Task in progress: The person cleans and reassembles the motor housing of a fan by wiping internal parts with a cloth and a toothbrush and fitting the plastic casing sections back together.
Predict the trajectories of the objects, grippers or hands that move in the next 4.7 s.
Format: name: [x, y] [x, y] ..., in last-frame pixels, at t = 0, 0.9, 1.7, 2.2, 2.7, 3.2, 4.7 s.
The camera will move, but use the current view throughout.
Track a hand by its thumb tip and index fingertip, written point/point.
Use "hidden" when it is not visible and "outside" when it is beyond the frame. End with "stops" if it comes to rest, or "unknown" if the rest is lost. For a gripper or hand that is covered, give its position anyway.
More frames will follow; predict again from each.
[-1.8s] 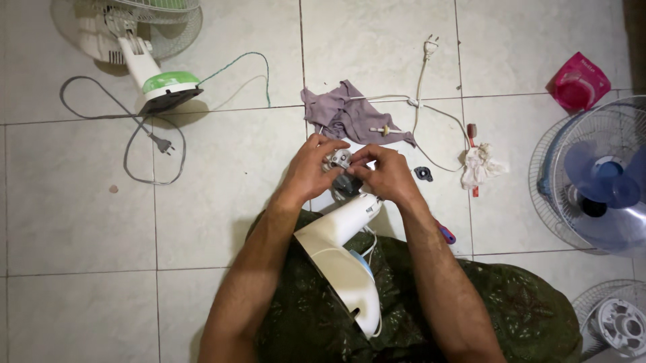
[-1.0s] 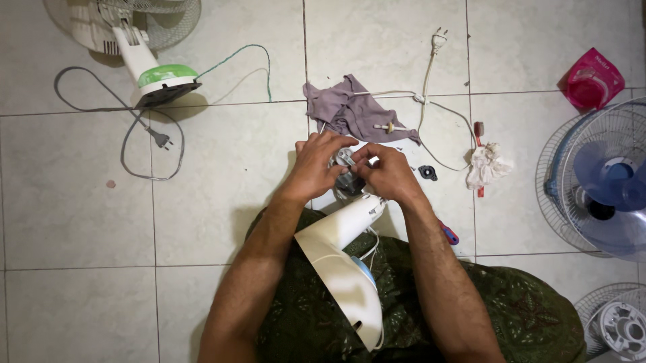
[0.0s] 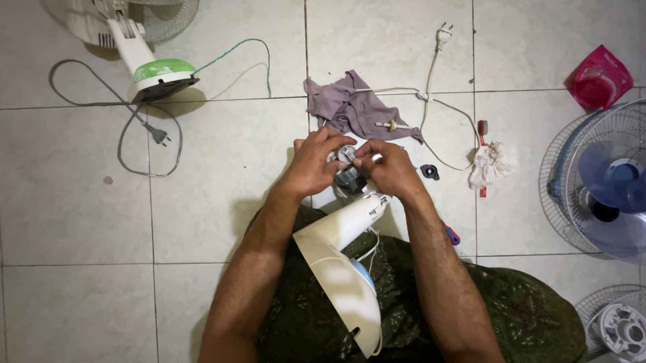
white fan stand with motor: [339, 231] [338, 232] [339, 230] [336, 214] [332, 182] [324, 187] [316, 173]
left hand: [343, 167]/[354, 143] [349, 168]/[356, 143] [351, 166]/[353, 143] [347, 164]/[349, 140] [335, 170]/[348, 137] [345, 164]/[345, 139] [345, 161]/[342, 138]
right hand: [357, 161]/[358, 161] [359, 160]/[360, 159] [375, 206]/[368, 189] [364, 218]/[357, 183] [356, 202]/[364, 171] [348, 205]/[359, 176] [335, 198]/[355, 166]

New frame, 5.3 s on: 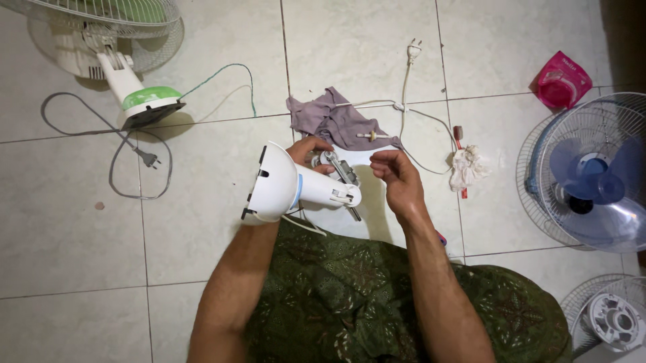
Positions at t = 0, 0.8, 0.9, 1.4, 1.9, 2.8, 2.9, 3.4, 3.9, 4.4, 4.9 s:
small metal screw: hidden [339, 150] [337, 149] [333, 153] [333, 151] [333, 148] hidden hidden hidden hidden [358, 148]
right hand: [382, 171]/[376, 156] [347, 154]/[351, 146] [349, 149]/[347, 143] [340, 155]/[338, 143] [333, 153]/[331, 148] [335, 150]/[334, 146] [339, 148]/[333, 142] [328, 158]/[340, 154] [333, 160]/[334, 151] [333, 161]/[333, 148] [361, 156]/[364, 145]

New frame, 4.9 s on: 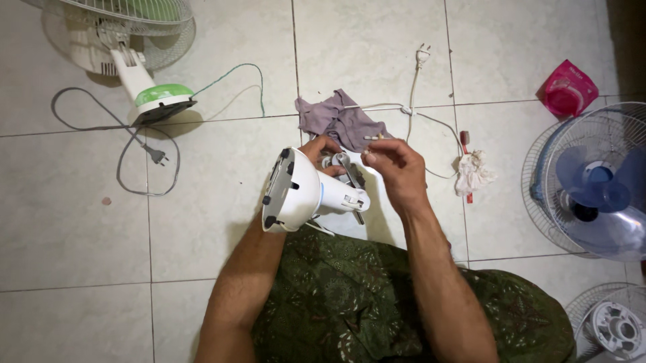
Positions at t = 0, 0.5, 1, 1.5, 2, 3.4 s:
small metal screw: [365, 151] [379, 181] [362, 154] [343, 158] hidden hidden
right hand: [369, 159]/[371, 148] [386, 188]/[390, 173] [364, 159]/[368, 147] [347, 161]/[347, 147] [344, 158]/[342, 152] [342, 158]/[343, 153]

